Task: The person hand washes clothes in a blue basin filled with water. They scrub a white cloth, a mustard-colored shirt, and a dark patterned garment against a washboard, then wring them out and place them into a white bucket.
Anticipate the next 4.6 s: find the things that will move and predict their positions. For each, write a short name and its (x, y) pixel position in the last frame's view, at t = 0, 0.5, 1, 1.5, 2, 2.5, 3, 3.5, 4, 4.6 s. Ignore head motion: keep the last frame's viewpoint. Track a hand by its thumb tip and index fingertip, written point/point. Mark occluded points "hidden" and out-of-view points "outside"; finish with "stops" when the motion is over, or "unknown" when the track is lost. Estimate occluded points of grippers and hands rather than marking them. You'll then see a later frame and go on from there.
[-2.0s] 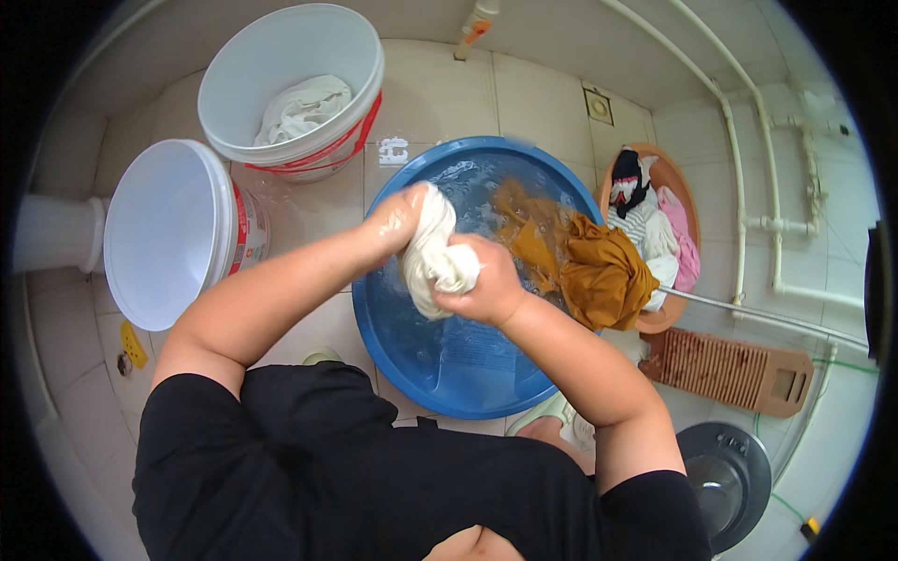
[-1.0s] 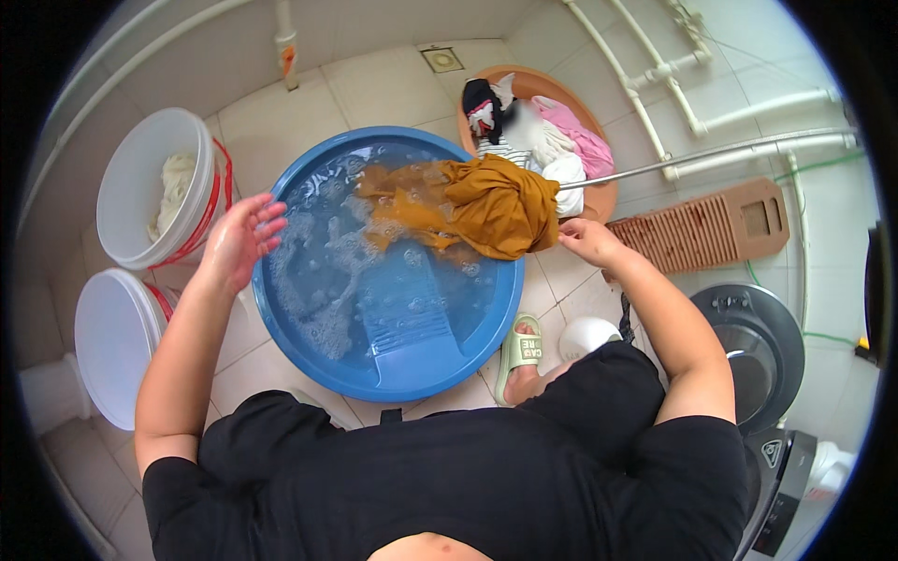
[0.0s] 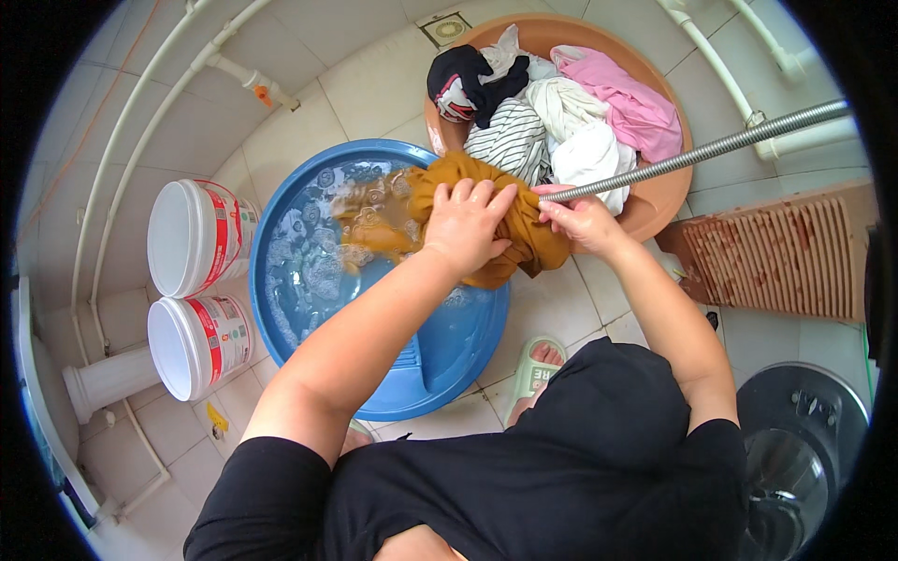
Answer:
mustard-colored garment: (470, 224) (423, 257) (419, 245) (413, 247) (411, 246) (459, 273) (459, 273) (459, 273) (459, 273) (409, 234)
metal shower hose: (688, 158) (652, 123) (707, 156) (751, 214) (768, 263) (802, 256) (840, 149) hidden (781, 181) (606, 170)
left hand: (501, 241)/(508, 188) (420, 284)/(393, 252) (437, 274)/(406, 264) (436, 283)/(405, 264) (434, 284)/(402, 261) (532, 185)/(543, 185) (551, 127)/(558, 121) (696, 72)/(679, 42) (557, 172)/(549, 134) (395, 276)/(376, 233)
right hand: (541, 202)/(529, 195) (598, 136)/(585, 133) (680, 131)/(672, 121) (699, 108)/(701, 100) (699, 149)/(699, 139) (616, 141)/(615, 123) (598, 219)/(583, 203) unknown

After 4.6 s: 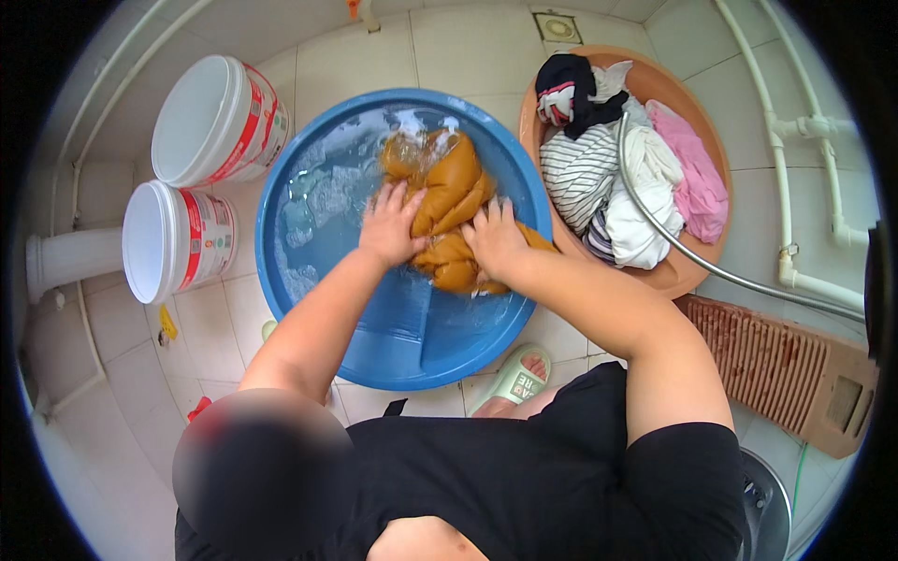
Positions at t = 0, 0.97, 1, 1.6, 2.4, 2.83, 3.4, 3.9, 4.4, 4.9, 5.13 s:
mustard-colored garment: (449, 203) (389, 206) (392, 203) (387, 233) (392, 239) (367, 237) (396, 258) (405, 261) (408, 238) (343, 196) (336, 141)
left hand: (422, 239)/(420, 190) (301, 234)/(291, 219) (305, 234)/(290, 216) (349, 292)/(353, 224) (383, 186)/(382, 165) (299, 236)/(295, 224) (373, 267)/(357, 268) (376, 271)/(365, 212) (394, 201)/(394, 153) (260, 97)/(300, 72) (136, 132)/(215, 61)
right hand: (482, 268)/(470, 222) (455, 256)/(460, 228) (453, 262)/(458, 240) (432, 254)/(420, 197) (419, 248)/(399, 231) (428, 291)/(413, 270) (445, 240)/(471, 229) (463, 262)/(476, 208) (423, 133)/(427, 132) (426, 208)/(468, 132) (383, 245)/(427, 171)

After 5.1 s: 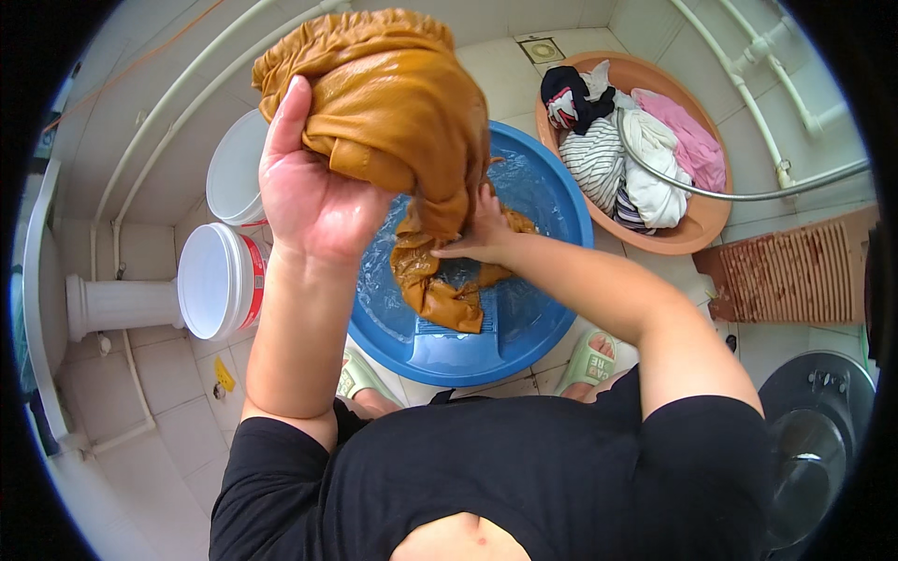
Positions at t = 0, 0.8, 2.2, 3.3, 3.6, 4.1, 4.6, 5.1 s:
mustard-colored garment: (407, 147) (432, 225) (431, 288) (412, 264) (418, 262) (443, 250) (453, 242) (449, 217)
left hand: (289, 90)/(357, 53) (403, 243)/(409, 157) (451, 239)/(458, 232) (450, 249)/(448, 237) (443, 281)/(453, 262) (415, 257)/(411, 221) (411, 226)/(404, 213) (443, 245)/(443, 208)
right hand: (446, 252)/(470, 185) (425, 225)/(431, 194) (468, 243)/(469, 240) (460, 243)/(473, 231) (465, 284)/(472, 273) (511, 217)/(516, 206) (506, 233)/(509, 213) (471, 226)/(467, 189)

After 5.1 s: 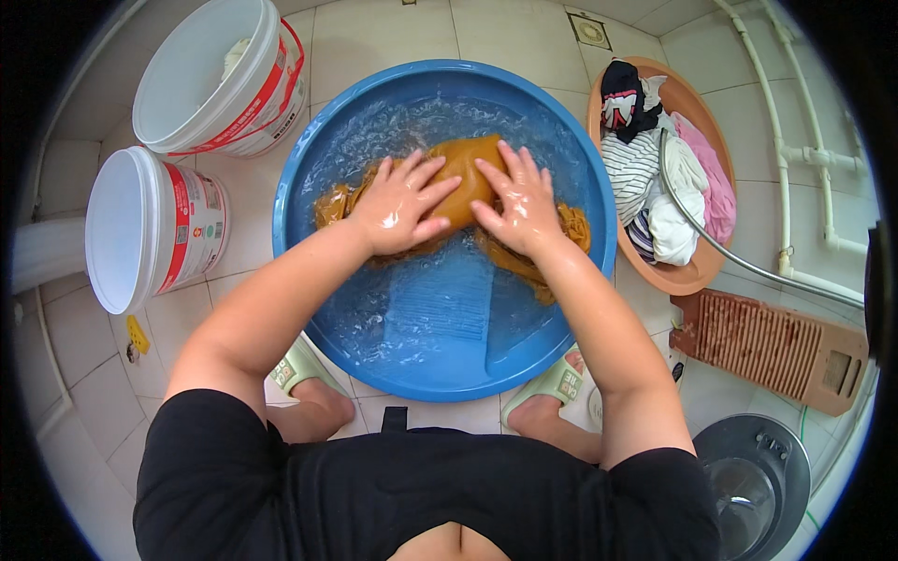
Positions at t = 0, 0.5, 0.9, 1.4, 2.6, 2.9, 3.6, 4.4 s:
mustard-colored garment: (456, 189) (438, 212) (443, 230) (451, 208) (449, 230) (450, 198) (466, 191) (442, 188)
left hand: (443, 224)/(454, 177) (422, 200)/(428, 159) (466, 219)/(492, 153) (431, 154)/(446, 162) (475, 195)/(432, 170) (456, 276)/(464, 210) (432, 240)/(455, 166) (383, 73)/(423, 95)
right hand: (479, 206)/(487, 159) (461, 199)/(472, 163) (470, 208)/(488, 184) (502, 192)/(516, 151) (524, 167)/(534, 168) (476, 251)/(480, 199) (532, 154)/(500, 164) (493, 251)/(500, 220)

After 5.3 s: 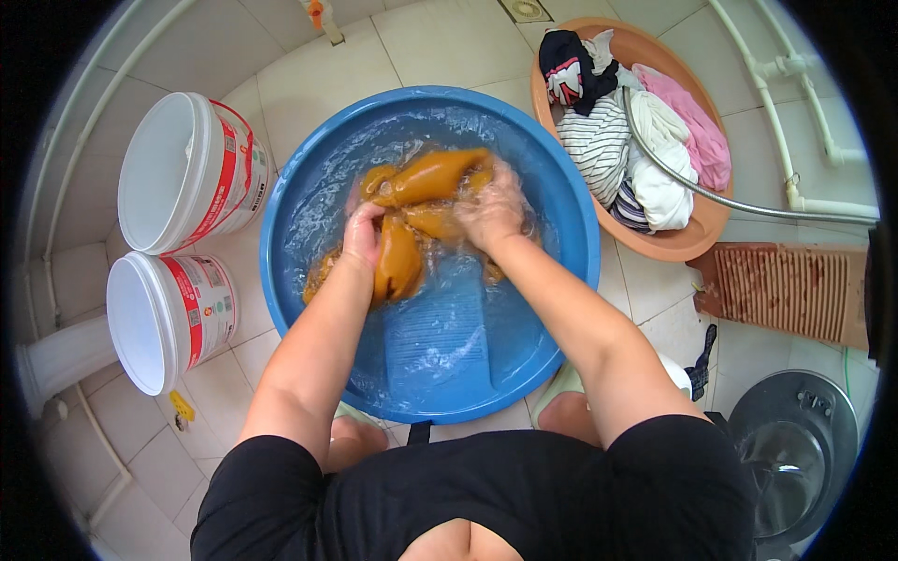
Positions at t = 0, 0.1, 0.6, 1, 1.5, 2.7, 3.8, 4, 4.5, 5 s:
mustard-colored garment: (418, 210) (407, 218) (414, 236) (435, 237) (411, 230) (431, 243) (431, 237) (423, 256) (435, 275) (418, 289)
left hand: (373, 194)/(386, 183) (356, 193)/(386, 183) (392, 216)/(416, 218) (451, 257)/(435, 200) (369, 185)/(398, 177) (445, 245)/(433, 213) (412, 279)/(397, 252) (450, 325)/(419, 317) (393, 229)/(380, 204) (374, 205)/(409, 212)
right hand: (460, 188)/(482, 158) (414, 231)/(432, 170) (390, 248)/(409, 216) (458, 212)/(482, 181) (426, 236)/(442, 184) (469, 221)/(470, 208) (473, 232)/(493, 218) (467, 228)/(467, 206) (461, 212)/(460, 177) (394, 232)/(403, 202)

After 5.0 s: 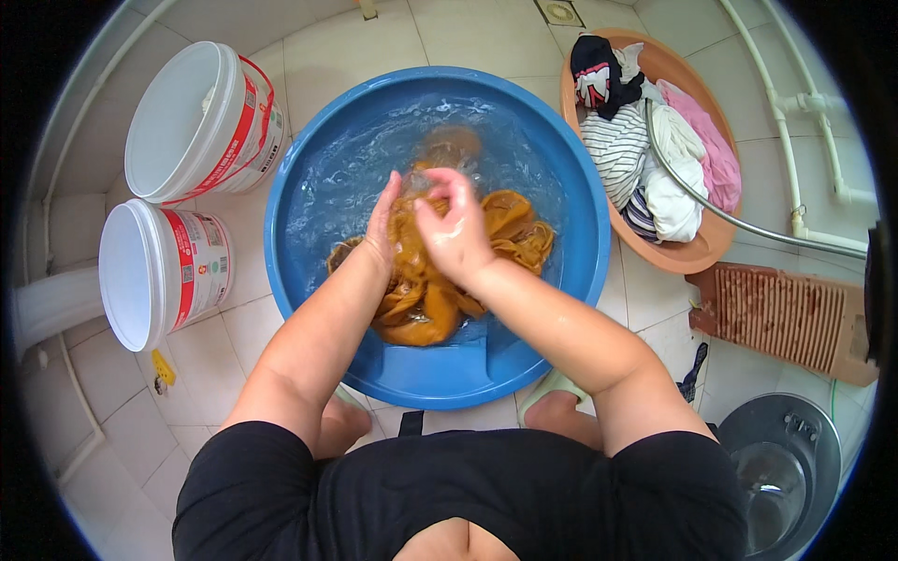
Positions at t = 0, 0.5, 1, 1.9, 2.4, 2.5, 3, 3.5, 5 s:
mustard-colored garment: (428, 266) (436, 262) (433, 252) (438, 216) (438, 213) (437, 215) (422, 220) (399, 211) (441, 184)
left hand: (395, 177)/(427, 189) (428, 196)/(437, 206) (412, 246)/(400, 173) (392, 180)/(428, 186) (375, 181)/(353, 144) (395, 207)/(377, 152) (377, 216)/(375, 209) (320, 175)/(332, 161) (397, 202)/(403, 137)
right hand: (414, 204)/(426, 176) (436, 195)/(447, 190) (469, 263)/(460, 203) (380, 264)/(386, 242) (498, 175)/(511, 141) (478, 203)/(479, 160) (469, 199)/(466, 175) (494, 210)/(478, 166) (445, 198)/(440, 129)

